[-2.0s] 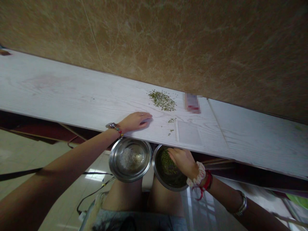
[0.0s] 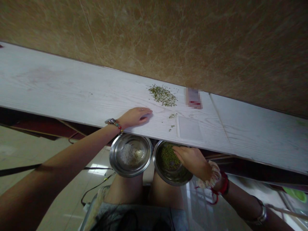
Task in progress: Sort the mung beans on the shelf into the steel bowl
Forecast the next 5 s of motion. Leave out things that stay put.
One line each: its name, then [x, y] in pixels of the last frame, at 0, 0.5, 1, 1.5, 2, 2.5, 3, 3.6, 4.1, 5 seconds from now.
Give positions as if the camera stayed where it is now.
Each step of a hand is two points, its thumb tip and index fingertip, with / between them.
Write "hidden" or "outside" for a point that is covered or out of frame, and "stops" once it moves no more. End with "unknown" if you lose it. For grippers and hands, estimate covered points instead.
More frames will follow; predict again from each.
translucent plastic scraper card: [190, 128] [189, 127] [191, 131] [186, 130] [184, 130] [186, 131] [188, 132] [190, 134] [193, 132] [191, 134]
right hand: [175, 152]/[173, 151] [188, 144]/[187, 135] [205, 139]/[196, 133] [201, 134]/[191, 129] [200, 134]/[191, 130] [203, 135]/[191, 131] [207, 137]/[194, 133] [209, 142]/[196, 135] [212, 137]/[201, 132] [212, 139]/[200, 135]

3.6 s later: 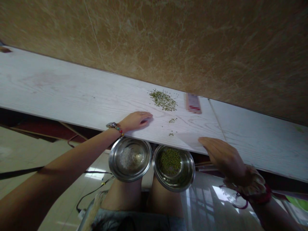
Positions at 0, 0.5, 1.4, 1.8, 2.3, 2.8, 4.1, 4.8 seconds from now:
translucent plastic scraper card: [190, 139] [193, 137] [191, 138] [193, 141] [196, 144] [196, 150] [186, 138] [186, 140]
right hand: [208, 147]/[195, 140] [211, 142]/[201, 137] [211, 144]/[200, 140] [212, 146]/[202, 143] [217, 151]/[206, 147] [219, 159]/[206, 155] [202, 144]/[192, 140] [205, 146]/[194, 143]

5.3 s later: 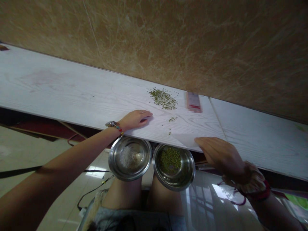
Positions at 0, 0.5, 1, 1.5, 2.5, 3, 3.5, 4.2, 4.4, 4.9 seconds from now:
translucent plastic scraper card: [186, 140] [186, 143] [186, 150] [185, 140] [184, 136] [185, 135] [182, 136] [180, 137] [178, 135] [181, 146]
right hand: [206, 146]/[194, 143] [207, 149]/[195, 146] [210, 156]/[196, 155] [204, 145]/[192, 143] [202, 140]/[192, 137] [201, 138]/[191, 134] [198, 140]/[189, 137] [195, 141]/[186, 138] [193, 139]/[184, 136] [201, 150]/[192, 148]

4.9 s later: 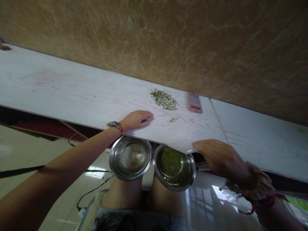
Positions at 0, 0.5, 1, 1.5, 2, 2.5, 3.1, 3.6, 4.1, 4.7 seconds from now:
translucent plastic scraper card: [182, 147] [180, 138] [184, 130] [179, 131] [176, 132] [172, 131] [170, 132] [174, 136] [182, 150] [186, 122]
left hand: [149, 121]/[152, 118] [148, 121]/[152, 118] [148, 121]/[152, 118] [148, 121]/[152, 118] [148, 121]/[152, 118] [148, 122]/[152, 118] [148, 121]/[152, 118] [148, 121]/[153, 118] [149, 123]/[154, 120] [152, 128]/[157, 117]
right hand: [202, 151]/[192, 149] [197, 141]/[188, 138] [198, 134]/[189, 131] [193, 136]/[185, 134] [190, 138]/[181, 134] [185, 136]/[175, 132] [185, 137]/[176, 134] [189, 140]/[180, 137] [204, 155]/[193, 153] [196, 123]/[191, 120]

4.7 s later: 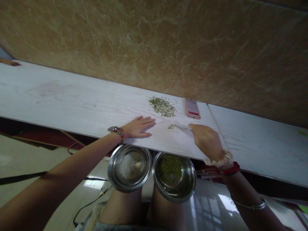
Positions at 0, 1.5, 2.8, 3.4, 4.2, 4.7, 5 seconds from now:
translucent plastic scraper card: [183, 129] [185, 144] [193, 152] [191, 137] [189, 142] [189, 143] [191, 147]
left hand: [151, 136]/[156, 125] [151, 135]/[155, 125] [150, 135]/[155, 132] stops
right hand: [194, 130]/[188, 126] [203, 151]/[190, 146] [212, 157]/[201, 153] [204, 140]/[197, 136] [205, 145]/[195, 141] [205, 146]/[196, 142] [206, 151]/[197, 146]

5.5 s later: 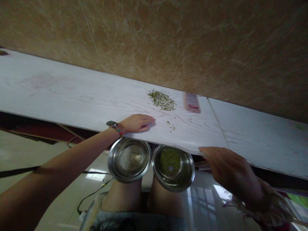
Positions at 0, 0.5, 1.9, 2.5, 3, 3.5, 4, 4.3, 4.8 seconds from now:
translucent plastic scraper card: [189, 148] [187, 133] [187, 142] [192, 139] [191, 143] [187, 147] [189, 143] [190, 136] [185, 137]
right hand: [210, 156]/[198, 153] [202, 136]/[195, 132] [207, 146]/[197, 143] [210, 143]/[199, 139] [212, 148]/[200, 146] [210, 154]/[198, 152] [209, 146]/[199, 143] [209, 141]/[198, 137] [203, 140]/[192, 137]

